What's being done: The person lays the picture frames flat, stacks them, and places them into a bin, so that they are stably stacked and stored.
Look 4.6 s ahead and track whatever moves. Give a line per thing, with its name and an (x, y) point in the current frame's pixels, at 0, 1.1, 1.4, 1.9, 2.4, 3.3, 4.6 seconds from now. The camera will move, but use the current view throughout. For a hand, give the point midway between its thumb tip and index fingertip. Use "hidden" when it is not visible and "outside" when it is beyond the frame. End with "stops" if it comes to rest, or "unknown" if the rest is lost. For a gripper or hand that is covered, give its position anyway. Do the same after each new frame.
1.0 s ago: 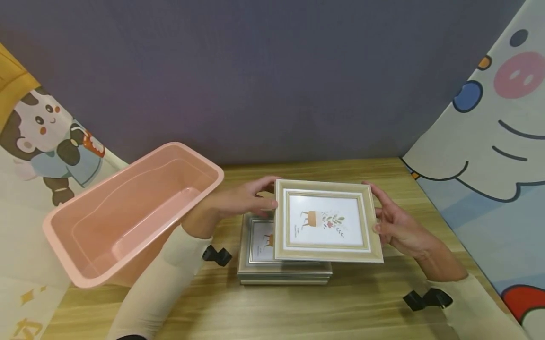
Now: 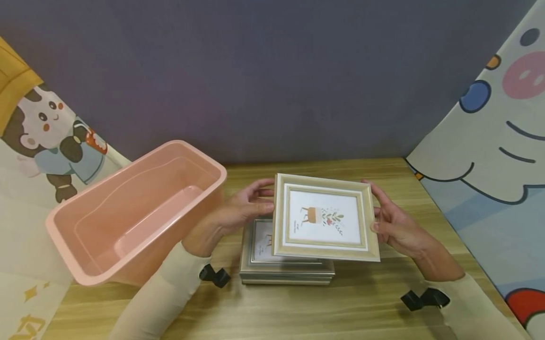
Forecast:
beige picture frame with deer print: (325, 217) (313, 222) (309, 224) (297, 228) (290, 232) (287, 236) (287, 237)
left hand: (279, 193) (267, 197) (263, 200) (255, 205) (249, 210) (248, 214) (245, 215)
right hand: (370, 203) (359, 205) (355, 207) (342, 215) (333, 218) (331, 222) (329, 223)

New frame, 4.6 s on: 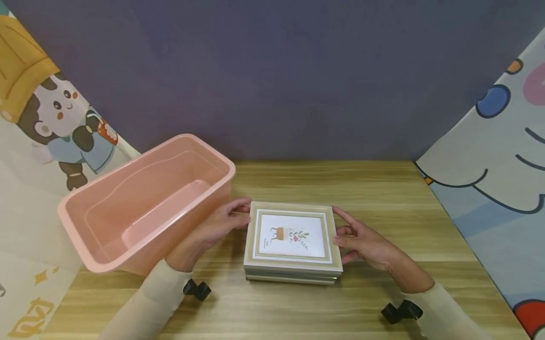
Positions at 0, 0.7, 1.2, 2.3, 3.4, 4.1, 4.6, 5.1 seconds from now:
pink plastic bin: (151, 205) (151, 205) (152, 204) (164, 199) (197, 184) (220, 175) (236, 171) (248, 168)
left hand: (251, 211) (221, 200) (190, 210) (199, 210) (220, 201) (238, 195) (254, 190) (263, 187)

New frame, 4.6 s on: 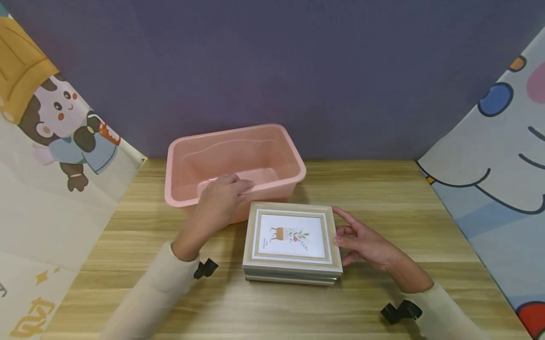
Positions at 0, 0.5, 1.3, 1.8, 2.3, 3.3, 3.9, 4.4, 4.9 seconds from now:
pink plastic bin: (235, 171) (248, 168) (255, 168) stops
left hand: (253, 190) (263, 187) (260, 196) (247, 217) (250, 222) (251, 227) stops

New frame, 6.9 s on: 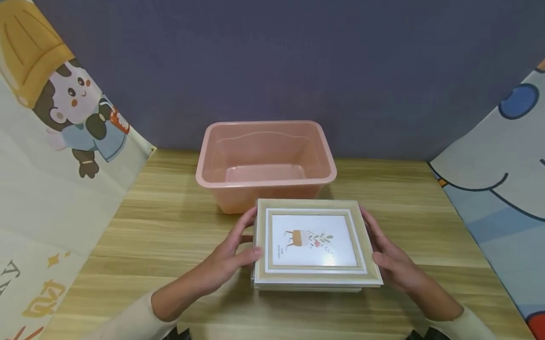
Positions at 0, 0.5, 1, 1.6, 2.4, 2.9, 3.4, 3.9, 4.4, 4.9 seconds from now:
beige picture frame with deer print: (313, 241) (318, 228) (320, 194) (309, 130) (282, 112) (274, 125) (267, 133) (268, 137) (272, 167) (273, 167)
stack of picture frames: (309, 287) (312, 280) (312, 249) (304, 185) (281, 156) (273, 163) (266, 167) (268, 170) (270, 179) (271, 180)
left hand: (261, 228) (259, 216) (256, 180) (245, 116) (232, 99) (230, 114) (227, 124) (229, 128) (241, 142) (242, 135)
right hand: (368, 228) (380, 213) (388, 178) (373, 114) (331, 96) (317, 109) (305, 120) (301, 122) (296, 139) (300, 134)

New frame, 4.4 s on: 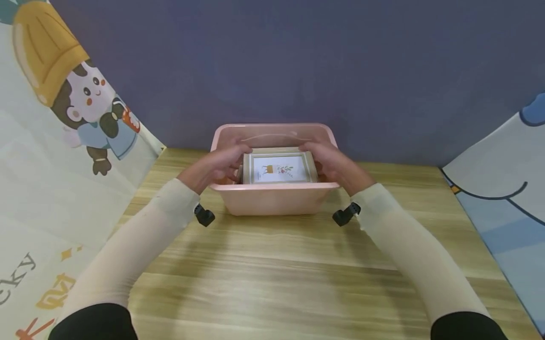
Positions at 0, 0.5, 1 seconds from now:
left hand: (250, 144) (251, 137) (259, 136)
right hand: (305, 142) (308, 137) (316, 134)

